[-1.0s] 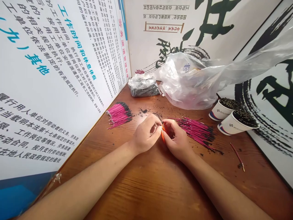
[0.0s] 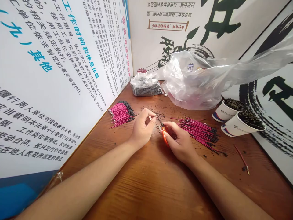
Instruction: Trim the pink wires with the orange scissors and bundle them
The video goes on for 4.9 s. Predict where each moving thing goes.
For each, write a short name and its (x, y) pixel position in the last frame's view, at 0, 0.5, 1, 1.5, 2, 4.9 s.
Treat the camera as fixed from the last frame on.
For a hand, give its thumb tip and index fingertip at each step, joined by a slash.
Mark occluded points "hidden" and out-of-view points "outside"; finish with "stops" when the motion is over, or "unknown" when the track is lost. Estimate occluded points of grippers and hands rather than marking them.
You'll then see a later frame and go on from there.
bundle of pink wires with black tips: (199, 131) (199, 131) (199, 131) (199, 131) (199, 131) (204, 117)
single pink wire: (153, 117) (154, 116) (154, 117) (159, 122) (161, 123) hidden
left hand: (155, 117)/(155, 119) (155, 117)/(154, 119) (157, 118)/(156, 120) (160, 122)/(160, 124) (161, 124)/(161, 127) (203, 128)/(201, 122)

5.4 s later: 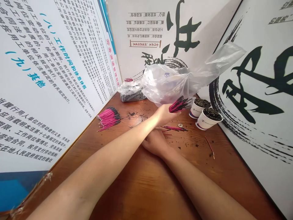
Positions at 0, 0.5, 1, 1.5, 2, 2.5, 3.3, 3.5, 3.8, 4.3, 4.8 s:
bundle of pink wires with black tips: (176, 107) (155, 111) (130, 116) (131, 119) (129, 120) (124, 119) (129, 120) (129, 121) (128, 122) (124, 121) (124, 120)
right hand: (141, 136)/(140, 137) (144, 132)/(143, 129) (145, 130)/(144, 124) (140, 136)/(141, 136) (141, 136)/(142, 138) (145, 129)/(145, 127) (141, 132)/(141, 131) (140, 134)/(140, 136) (142, 135)/(142, 138) (149, 125)/(152, 133) (145, 125)/(152, 135)

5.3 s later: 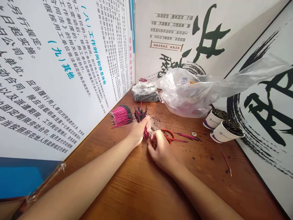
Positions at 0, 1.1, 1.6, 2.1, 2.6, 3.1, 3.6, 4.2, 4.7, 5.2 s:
bundle of pink wires with black tips: (143, 121) (154, 128) (153, 131) (155, 133) (155, 134) (156, 134) (160, 135) (161, 136) (164, 140) (160, 143)
left hand: (152, 116)/(147, 124) (163, 132)/(159, 133) (162, 137)/(159, 134) (163, 140)/(160, 135) (162, 140)/(159, 137) (163, 141)/(159, 137) (172, 145)/(164, 129) (161, 147)/(165, 132) (151, 144)/(160, 132) (164, 150)/(167, 134)
right hand: (151, 143)/(152, 142) (161, 136)/(163, 139) (159, 138)/(165, 142) (157, 142)/(160, 145) (156, 140)/(157, 140) (156, 138)/(163, 130) (150, 139)/(159, 127) (150, 135)/(154, 131) (154, 138)/(157, 138) (150, 143)/(153, 132)

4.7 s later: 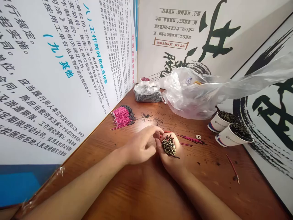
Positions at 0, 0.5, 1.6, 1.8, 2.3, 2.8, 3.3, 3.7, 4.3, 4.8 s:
bundle of pink wires with black tips: (168, 145) (163, 147) (175, 139) (175, 139) (175, 138) (173, 139) (167, 144) (164, 146) (167, 143) (166, 144)
left hand: (154, 148)/(164, 136) (168, 155)/(172, 139) (172, 170)/(161, 158) (166, 160)/(158, 158) (160, 148)/(156, 155) (163, 156)/(153, 164) (162, 149)/(169, 146) (162, 149)/(165, 146) (162, 145)/(167, 145) (162, 151)/(165, 151)
right hand: (157, 142)/(160, 142) (153, 147)/(156, 135) (165, 131)/(170, 137) (165, 131)/(170, 137) (163, 133)/(167, 138) (158, 137)/(164, 140) (155, 146)/(159, 145) (154, 147)/(158, 145) (155, 144)/(161, 144) (156, 144)/(161, 144)

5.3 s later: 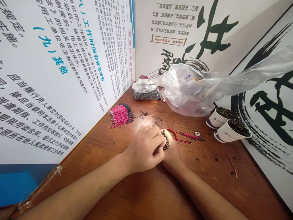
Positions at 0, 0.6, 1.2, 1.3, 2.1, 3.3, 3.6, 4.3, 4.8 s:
bundle of pink wires with black tips: (164, 141) (168, 138) (172, 136) (173, 138) (161, 148) (160, 149) (157, 147) (167, 141) (174, 137)
left hand: (160, 146)/(162, 149) (144, 123)/(140, 125) (154, 145)/(155, 147) (155, 146)/(157, 146) (160, 144)/(163, 145) (158, 144)/(158, 149) (148, 131)/(150, 135) (152, 129)/(152, 132) (157, 144)/(154, 148)
right hand: (153, 144)/(160, 142) (155, 136)/(160, 138) (160, 133)/(164, 139) (161, 133)/(164, 137) (152, 146)/(150, 144) (150, 147)/(145, 143) (150, 148)/(151, 147) unknown

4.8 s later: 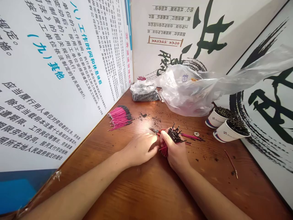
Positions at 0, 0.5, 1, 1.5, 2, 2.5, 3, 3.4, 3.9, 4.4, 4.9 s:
bundle of pink wires with black tips: (172, 138) (164, 142) (162, 145) (160, 146) (160, 145) (168, 138) (172, 138) (168, 136) (170, 136) (169, 142) (171, 139)
left hand: (156, 146)/(153, 150) (157, 147)/(166, 133) (156, 143)/(158, 144) (155, 144)/(158, 143) (153, 141)/(155, 144) (147, 127)/(146, 132) (154, 148)/(152, 150) (155, 151)/(154, 151) (162, 154)/(157, 158) (154, 142)/(153, 145) (155, 145)/(159, 141)
right hand: (161, 132)/(164, 141) (153, 143)/(154, 139) (151, 146)/(153, 144) (151, 147)/(152, 144) (150, 147)/(152, 145) (157, 136)/(161, 140) (163, 135)/(164, 142) (159, 134)/(158, 134) (158, 133)/(161, 140) (156, 139)/(159, 140) (160, 137)/(164, 140)

